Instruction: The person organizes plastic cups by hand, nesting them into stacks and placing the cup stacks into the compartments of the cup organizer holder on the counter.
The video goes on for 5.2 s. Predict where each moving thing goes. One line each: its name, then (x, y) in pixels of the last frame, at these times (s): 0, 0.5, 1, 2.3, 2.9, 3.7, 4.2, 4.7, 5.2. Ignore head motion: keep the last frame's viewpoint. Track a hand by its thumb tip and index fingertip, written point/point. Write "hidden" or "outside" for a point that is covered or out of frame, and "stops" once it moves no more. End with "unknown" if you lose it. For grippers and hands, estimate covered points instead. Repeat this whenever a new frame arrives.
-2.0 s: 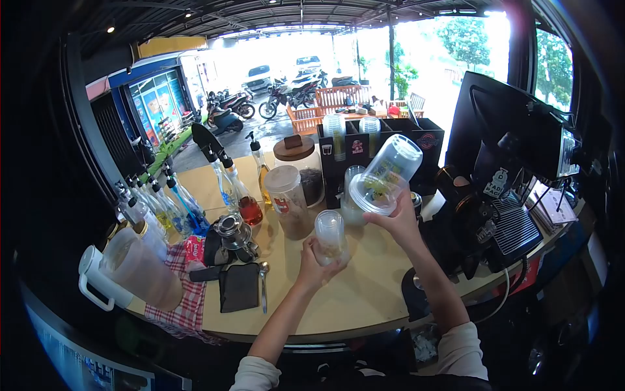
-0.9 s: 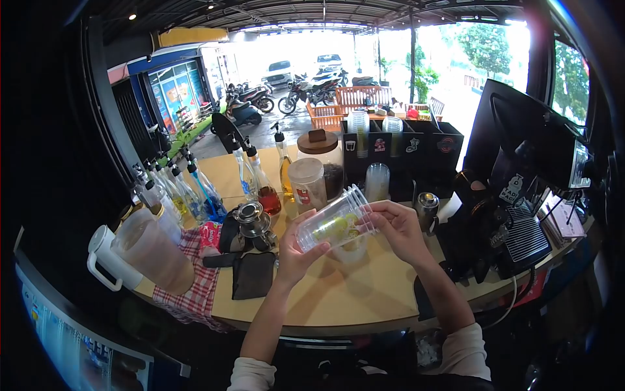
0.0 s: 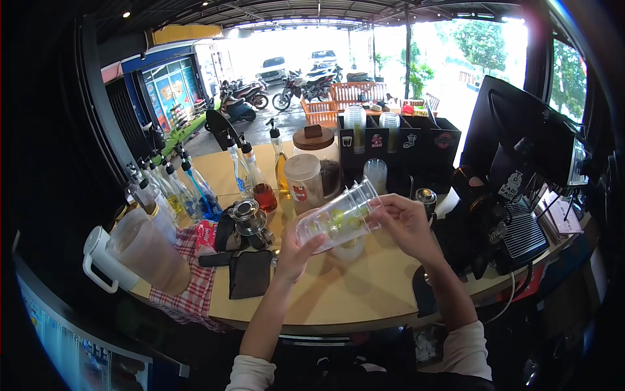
short stack of clear plastic cups with yellow print: (339, 217) (340, 220) (342, 221) (347, 224) (346, 223) (375, 187) (402, 98) (389, 113) (388, 121)
left hand: (323, 235)/(319, 212) (321, 238)/(315, 211) (327, 240)/(321, 213) (340, 246)/(328, 210) (345, 242)/(326, 210) (382, 212)/(341, 155) (375, 199)/(372, 192) (372, 210)/(369, 205) (373, 210)/(370, 205)
right hand: (376, 212)/(368, 205) (386, 207)/(373, 199) (384, 215)/(373, 203) (383, 227)/(374, 213) (383, 229)/(375, 213) (387, 212)/(411, 168) (397, 97)/(406, 71) (382, 112)/(383, 94) (382, 125)/(384, 109)

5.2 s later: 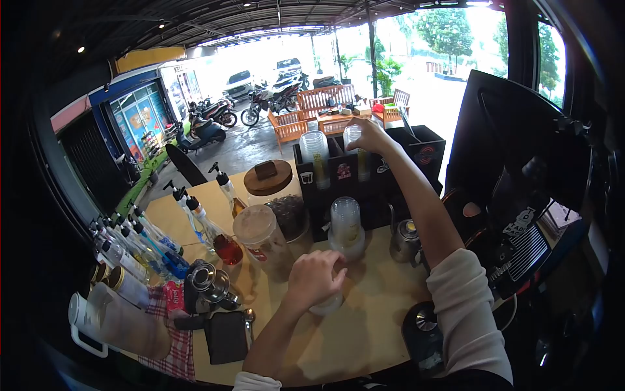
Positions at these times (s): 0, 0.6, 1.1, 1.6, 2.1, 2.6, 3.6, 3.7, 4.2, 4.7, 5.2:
short stack of clear plastic cups with yellow print: hidden hidden hidden hidden (355, 281) (402, 243) (308, 308) (302, 317) (266, 329) (284, 323) (284, 316)
stack of nested clear plastic cups: (326, 301) (326, 301) (316, 289) (323, 304) (310, 336) (303, 324) (323, 361) stops
left hand: (345, 271)/(342, 263) (325, 250)/(325, 242) (267, 295)/(269, 286) (316, 329)/(291, 291) (323, 333)/(298, 297) (313, 329)/(283, 295) (290, 310)/(267, 285) (259, 314)/(243, 288) (261, 357)/(231, 312) (272, 343)/(246, 305) (253, 333)/(246, 301)
right hand: (348, 149)/(350, 128) (328, 197)/(336, 158) (312, 307)/(328, 271) (339, 300)/(337, 279) (328, 331)/(340, 283) (365, 283)/(388, 241) (336, 335)/(337, 292) (335, 335)/(331, 298) (312, 342)/(305, 332) (338, 315)/(329, 311) (349, 318)/(339, 286)

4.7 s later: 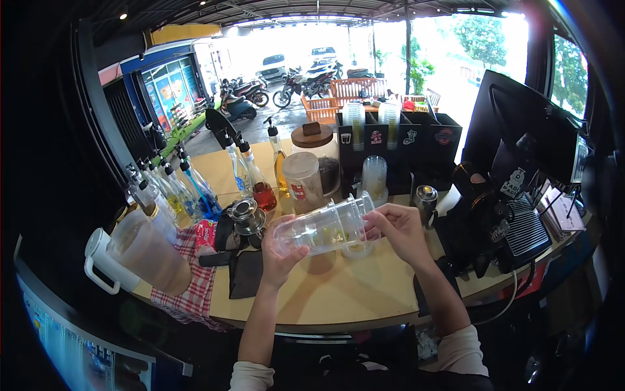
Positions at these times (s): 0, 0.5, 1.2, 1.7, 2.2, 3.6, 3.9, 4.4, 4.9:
short stack of clear plastic cups with yellow print: (324, 228) (326, 220) (325, 223) (327, 224) (338, 227) (337, 228) (338, 228) (336, 226) (338, 222)
left hand: (309, 250)/(292, 216) (294, 239)/(290, 216) (305, 240)/(296, 215) (311, 243)/(296, 216) (331, 258)/(307, 218) (333, 252)/(309, 213) (331, 252)/(311, 214) (332, 249)/(310, 213) (330, 241)/(309, 208)
right hand: (370, 218)/(363, 219) (380, 218)/(374, 192) (374, 233)/(361, 202) (370, 233)/(362, 203) (375, 230)/(372, 205) (374, 235)/(367, 214) (374, 231)/(368, 210) (372, 229)/(367, 207) (373, 231)/(374, 202)

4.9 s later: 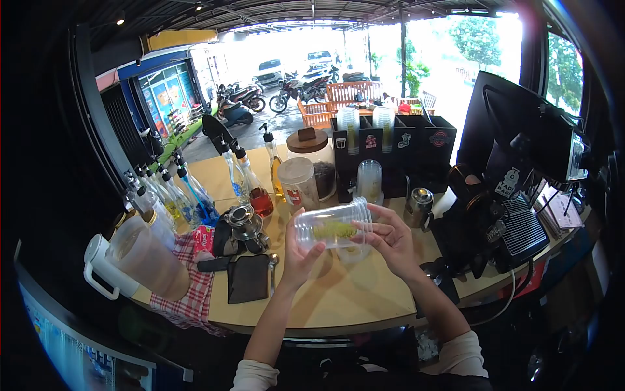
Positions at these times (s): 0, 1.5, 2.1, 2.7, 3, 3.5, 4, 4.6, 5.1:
short stack of clear plastic cups with yellow print: (333, 226) (348, 106) (346, 117) stops
short stack of clear plastic cups with yellow print: hidden hidden hidden hidden hidden hidden hidden (385, 220) (419, 193)
stack of nested clear plastic cups: (353, 253) (353, 253) (353, 253) (353, 253) (353, 253) (353, 234) (365, 230) (352, 241) (351, 231)
left hand: (325, 245)/(304, 212) (363, 214)/(365, 207) (363, 215)/(365, 207) (356, 212)/(358, 201) (321, 217)/(320, 204) (322, 239)/(320, 227) (351, 244)/(342, 223) (362, 254)/(347, 224) (359, 252)/(332, 235)
right hand: (367, 235)/(368, 206) (339, 98)/(343, 79) (340, 119)/(341, 103) (341, 115)/(350, 91) (353, 204)/(366, 163) (343, 251)/(359, 220) (362, 250)/(368, 223) (362, 260)/(377, 218) (396, 224)/(417, 192)

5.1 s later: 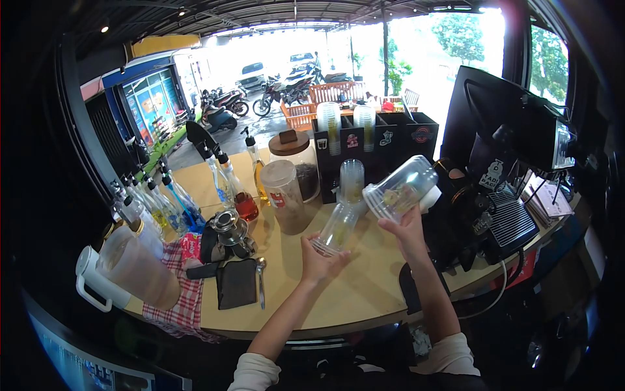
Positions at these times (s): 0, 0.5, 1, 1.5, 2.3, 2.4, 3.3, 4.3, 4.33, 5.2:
short stack of clear plastic cups with yellow print: (401, 190) (366, 202) (312, 243) (306, 235) (313, 235) (314, 235) (308, 238) (321, 232) (322, 232) (322, 238)
stack of nested clear plastic cups: (336, 231) (340, 245) (342, 250) stops
left hand: (345, 251)/(318, 236) (353, 264)/(325, 234) (306, 261)/(293, 219) (299, 261)/(283, 226) (295, 256)/(286, 230) (298, 258)/(288, 230) (299, 263)/(283, 228) (314, 263)/(291, 224) (314, 264)/(292, 225) (317, 266)/(298, 222)
right hand: (379, 222)/(399, 188) (370, 249)/(379, 195) (343, 256)/(334, 213) (345, 221)/(332, 222) (353, 237)/(339, 218) (356, 237)/(340, 216) (352, 225)/(340, 202) (356, 228)/(351, 203) (356, 228)/(351, 203) (353, 234)/(350, 209)

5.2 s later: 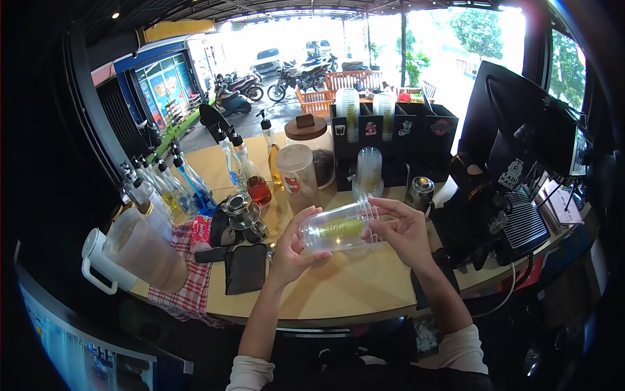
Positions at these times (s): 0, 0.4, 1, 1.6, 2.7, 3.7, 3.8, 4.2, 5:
short stack of clear plastic cups with yellow print: (339, 227) (341, 228) (336, 223) (330, 207) (391, 85) (382, 103) stops
stack of nested clear plastic cups: (356, 244) (356, 244) (356, 244) (356, 244) (356, 244) (356, 244) (356, 244) (356, 244) (355, 230)
left hand: (332, 255)/(314, 209) (334, 255)/(317, 209) (328, 241)/(304, 205) (320, 226)/(293, 181) (385, 214)/(384, 208) (382, 214)/(383, 208) (383, 214)/(383, 209) (376, 194)/(377, 192) (322, 231)/(318, 218)
right hand: (371, 224)/(369, 198) (371, 226)/(369, 200) (372, 227)/(368, 202) (369, 228)/(379, 190) (383, 78)/(391, 58) (373, 106)/(378, 87) (372, 106)/(379, 86) (375, 97)/(382, 80) (343, 249)/(371, 210)

